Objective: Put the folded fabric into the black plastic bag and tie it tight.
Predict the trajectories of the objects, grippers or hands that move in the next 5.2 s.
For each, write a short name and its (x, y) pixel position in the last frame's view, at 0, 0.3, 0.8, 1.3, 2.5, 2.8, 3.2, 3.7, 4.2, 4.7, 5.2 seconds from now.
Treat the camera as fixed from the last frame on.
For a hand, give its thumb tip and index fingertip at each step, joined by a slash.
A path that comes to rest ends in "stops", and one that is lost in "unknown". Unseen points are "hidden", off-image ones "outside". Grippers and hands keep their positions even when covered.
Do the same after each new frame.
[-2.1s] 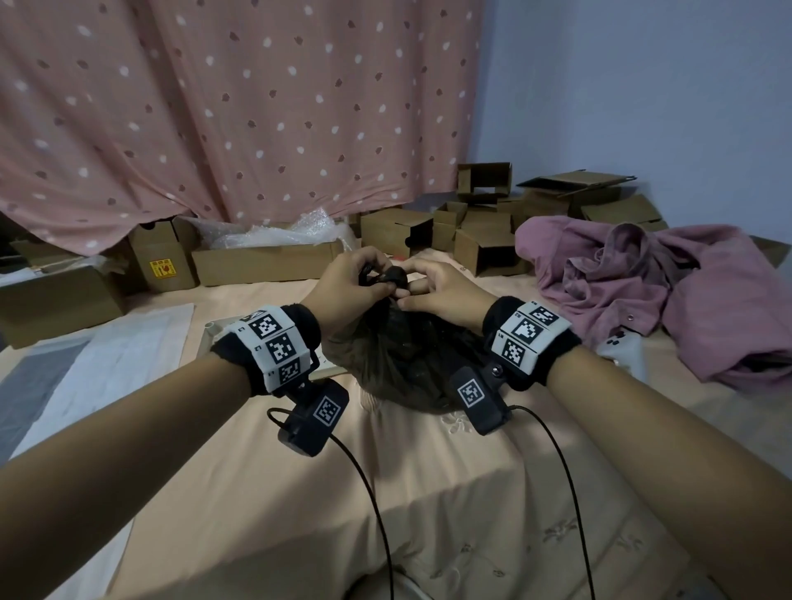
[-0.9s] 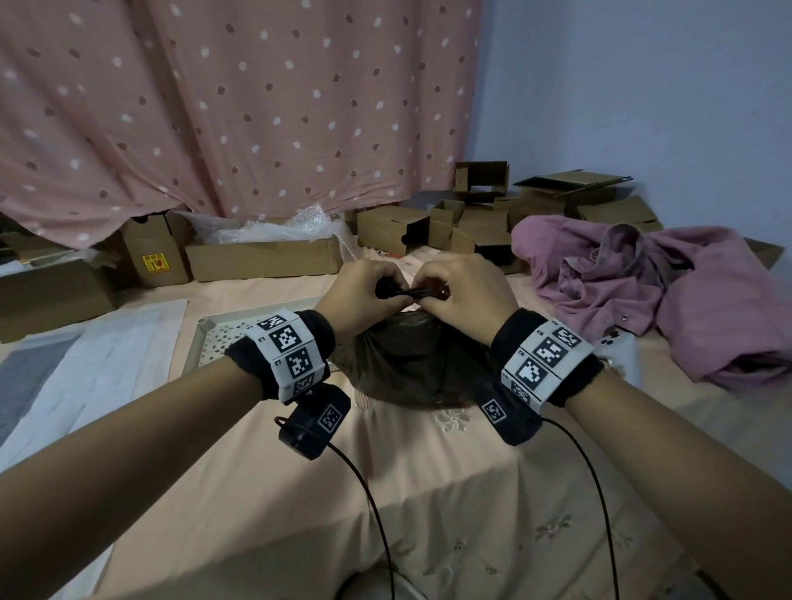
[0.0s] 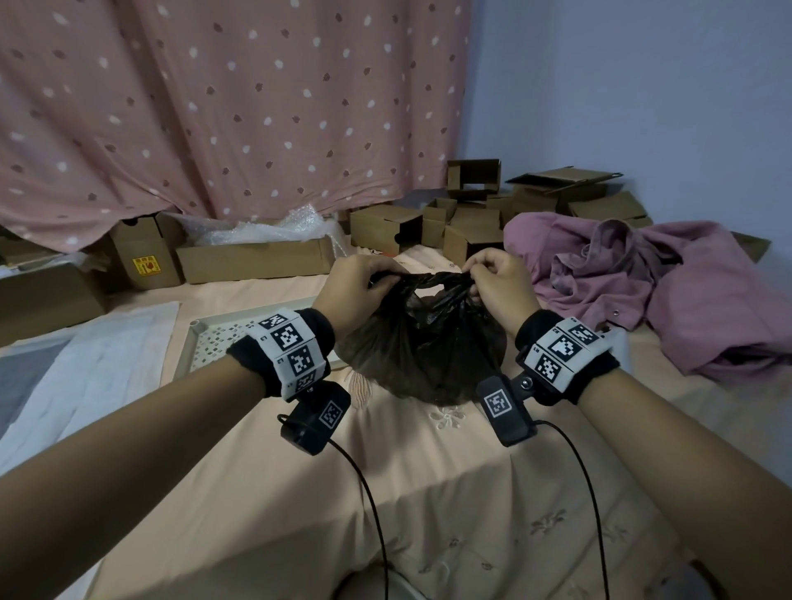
black plastic bag: (423, 343) (425, 340) (425, 335) (425, 331) (436, 325) (437, 327) (435, 336) (429, 344) (430, 352) stops
left hand: (394, 276)/(405, 272) (392, 276)/(399, 271) (386, 273)/(381, 281) (375, 270)/(370, 282) (327, 332)/(322, 338) (336, 326)/(336, 330) (424, 353)/(408, 291) (432, 376)/(426, 320) (436, 385)/(430, 347) (435, 385)/(424, 359) (431, 390)/(423, 371)
right hand: (478, 266)/(463, 271) (484, 275)/(471, 271) (479, 275)/(477, 268) (484, 275)/(484, 273) (547, 338)/(545, 342) (544, 321)/(538, 321) (429, 325)/(431, 271) (431, 352)/(431, 325) (438, 362)/(435, 347) (443, 368)/(443, 361) (444, 375)/(447, 374)

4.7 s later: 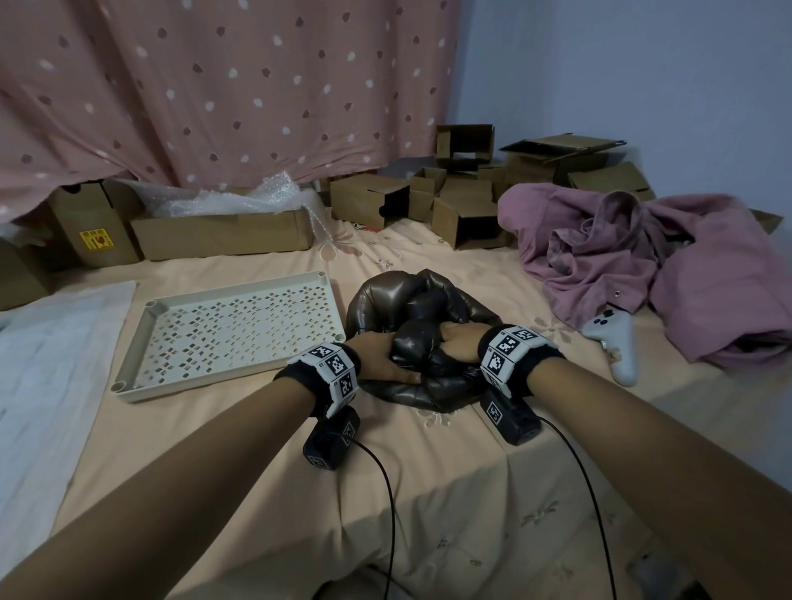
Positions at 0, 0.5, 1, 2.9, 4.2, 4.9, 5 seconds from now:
black plastic bag: (420, 341) (418, 344) (422, 336) (429, 351) (429, 364) stops
left hand: (423, 377)/(411, 346) (419, 381)/(409, 360) (410, 364)/(414, 317) (406, 305)/(397, 292) (406, 375)/(415, 340) (389, 363)/(387, 322) (397, 376)/(400, 339)
right hand: (432, 356)/(432, 347) (432, 364)/(435, 362) (437, 330)/(423, 309) (430, 304)/(436, 285) (446, 371)/(423, 332) (465, 381)/(452, 334) (463, 385)/(450, 336)

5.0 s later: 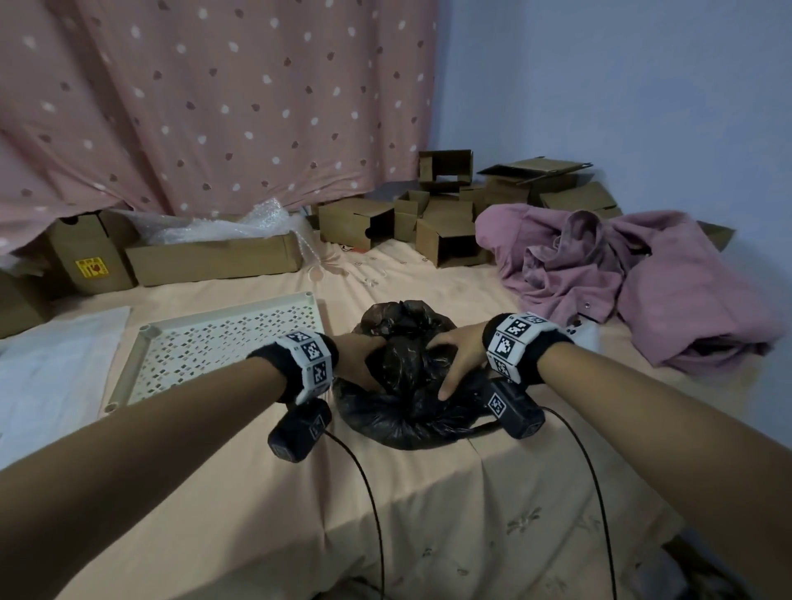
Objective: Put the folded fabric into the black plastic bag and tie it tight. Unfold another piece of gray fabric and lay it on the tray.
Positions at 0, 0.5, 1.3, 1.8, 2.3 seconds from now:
black plastic bag: (410, 375) (424, 331) (433, 307) (420, 308) (397, 332)
left hand: (379, 389)/(382, 354) (399, 312)/(406, 303) (414, 330)/(408, 309) (369, 296)/(367, 275) (192, 305)/(188, 288)
right hand: (440, 395)/(430, 350) (446, 331)/(448, 308) (442, 303)/(447, 272) (426, 290)/(434, 285) (287, 283)/(303, 266)

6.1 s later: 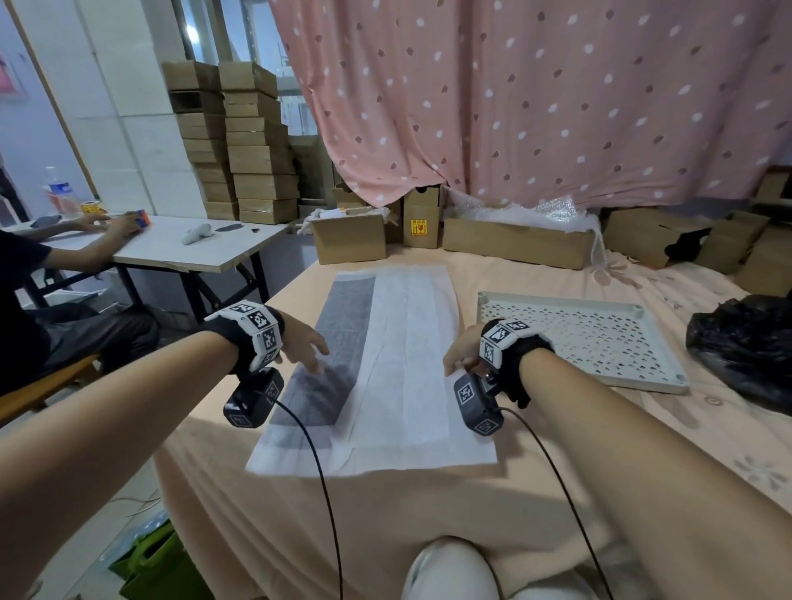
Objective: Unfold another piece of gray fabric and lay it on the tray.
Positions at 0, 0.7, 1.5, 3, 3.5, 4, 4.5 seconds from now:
gray and white fabric sheet: (381, 359) (378, 365) (348, 361) (370, 362) (402, 387) (398, 387) (391, 352)
left hand: (322, 374)/(328, 353) (307, 405)/(317, 380) (289, 389)/(307, 375) (306, 393)/(339, 378) (337, 432)/(362, 407) (333, 444)/(354, 425) (340, 398)/(348, 408)
right hand: (456, 371)/(469, 362) (437, 355)/(447, 346) (328, 347)/(329, 353) (431, 397)/(420, 383) (485, 415)/(462, 415) (477, 432)/(454, 423) (460, 390)/(453, 389)

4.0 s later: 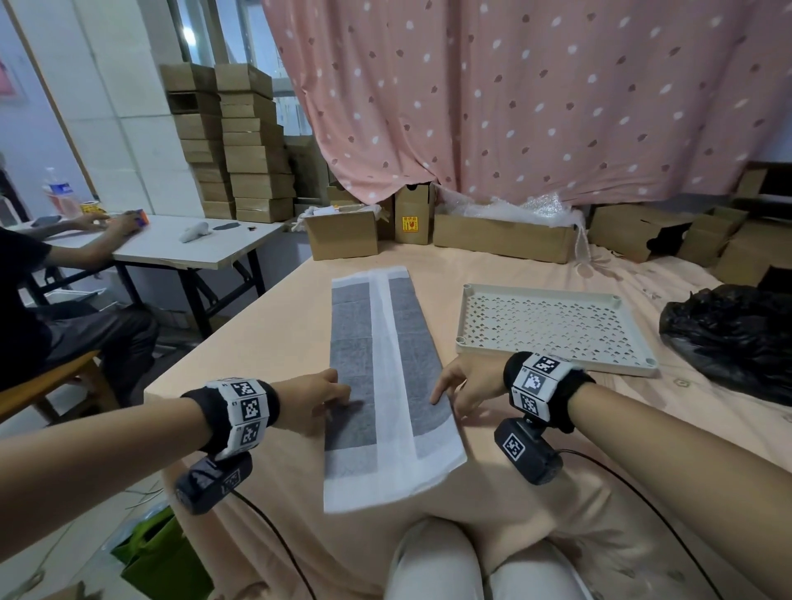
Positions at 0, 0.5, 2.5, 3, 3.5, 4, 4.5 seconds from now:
gray and white fabric sheet: (385, 374) (378, 340) (380, 364) (380, 370) (381, 369) (380, 358) (379, 377)
left hand: (322, 425)/(342, 407) (328, 382)/(336, 390) unknown
right hand: (457, 412)/(436, 405) (441, 374)/(435, 373) unknown

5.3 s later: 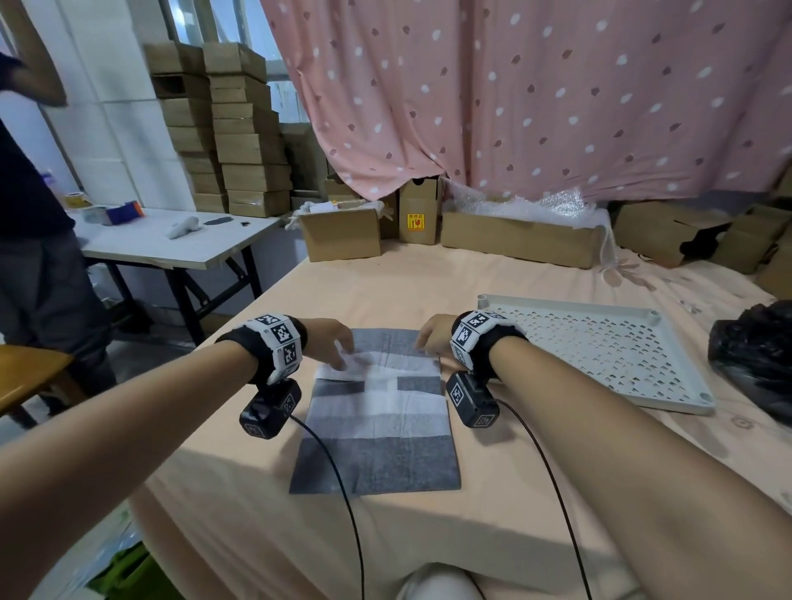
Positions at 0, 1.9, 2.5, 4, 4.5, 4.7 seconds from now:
gray and white fabric sheet: (379, 406) (388, 380) (353, 341) (594, 306) (568, 350) (563, 358)
left hand: (343, 367)/(351, 353) (375, 427)/(384, 420) (312, 328)/(330, 333) (522, 283)/(528, 278) (489, 326)/(500, 329) (478, 337)/(492, 340)
right hand: (437, 347)/(422, 349) (426, 342)/(425, 337) (468, 317)/(436, 305) (695, 309)/(687, 295) (668, 340)/(670, 331) (666, 352)/(666, 344)

